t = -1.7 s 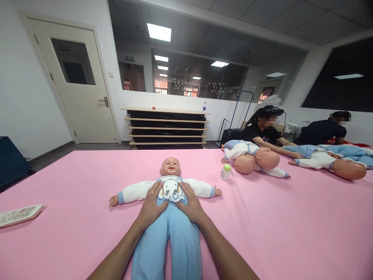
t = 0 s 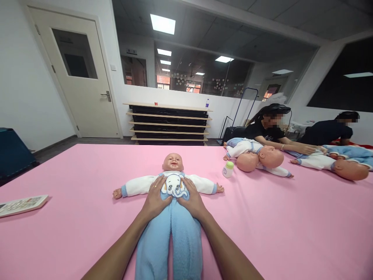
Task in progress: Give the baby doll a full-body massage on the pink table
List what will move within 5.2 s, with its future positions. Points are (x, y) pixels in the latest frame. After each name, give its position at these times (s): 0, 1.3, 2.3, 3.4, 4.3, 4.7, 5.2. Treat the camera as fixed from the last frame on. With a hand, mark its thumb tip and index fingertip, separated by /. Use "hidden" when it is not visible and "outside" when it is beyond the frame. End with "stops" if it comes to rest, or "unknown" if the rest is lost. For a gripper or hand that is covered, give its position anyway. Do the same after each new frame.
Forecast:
right hand: (180, 199)/(181, 178) (183, 188)/(180, 181) (177, 199)/(172, 183) (177, 197)/(174, 183) (177, 198)/(173, 184) (178, 196)/(177, 181) (178, 196)/(181, 179)

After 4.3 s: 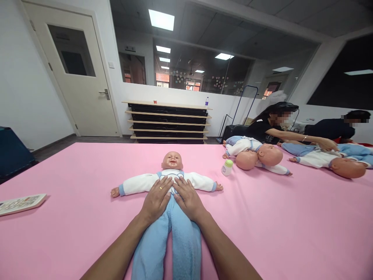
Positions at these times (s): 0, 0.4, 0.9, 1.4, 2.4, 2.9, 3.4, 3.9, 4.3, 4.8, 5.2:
left hand: (169, 194)/(175, 181) (169, 191)/(172, 178) (168, 190)/(168, 176) unknown
right hand: (176, 196)/(172, 182) (177, 195)/(176, 179) (177, 194)/(180, 177) (177, 193)/(183, 176) unknown

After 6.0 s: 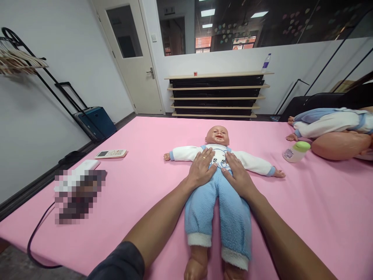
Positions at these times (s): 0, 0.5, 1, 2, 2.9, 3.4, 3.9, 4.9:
left hand: (217, 165)/(217, 153) (216, 163)/(206, 149) (218, 167)/(217, 151) (216, 162)/(202, 149) (213, 161)/(206, 149) (198, 154)/(187, 148) (209, 160)/(213, 152) (196, 153)/(191, 149)
right hand: (223, 170)/(226, 154) (223, 168)/(232, 155) (224, 169)/(228, 152) (223, 168)/(237, 156) (231, 165)/(236, 155) (243, 164)/(253, 158) (233, 167)/(229, 155) (242, 163)/(248, 156)

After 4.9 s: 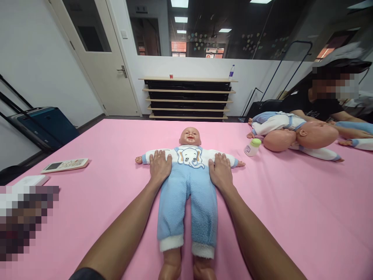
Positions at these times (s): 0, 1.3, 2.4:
left hand: (170, 156)/(165, 152) (146, 160)/(147, 156) (176, 155)/(178, 145)
right hand: (212, 161)/(217, 155) (221, 160)/(232, 153) (201, 166)/(202, 152)

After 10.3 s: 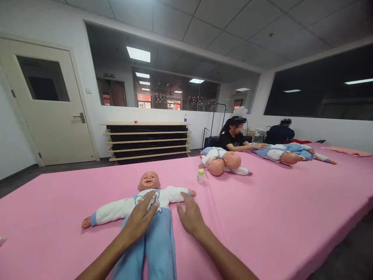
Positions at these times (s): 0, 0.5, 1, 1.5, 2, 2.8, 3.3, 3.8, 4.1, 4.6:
baby doll in blue and white elephant romper: (147, 219) (147, 219) (148, 215) (150, 216) (154, 213) (151, 220) stops
left hand: (158, 202)/(158, 191) (190, 169)/(192, 173) (145, 170)/(147, 170) (146, 175)/(149, 171) (148, 175)/(149, 172) (145, 172)/(149, 172) (146, 173)/(148, 172) (142, 171)/(148, 172) (145, 174)/(148, 172) (147, 174)/(148, 172)
right hand: (180, 205)/(181, 193) (195, 178)/(195, 169) (155, 170)/(154, 168) (153, 174)/(152, 171) unknown

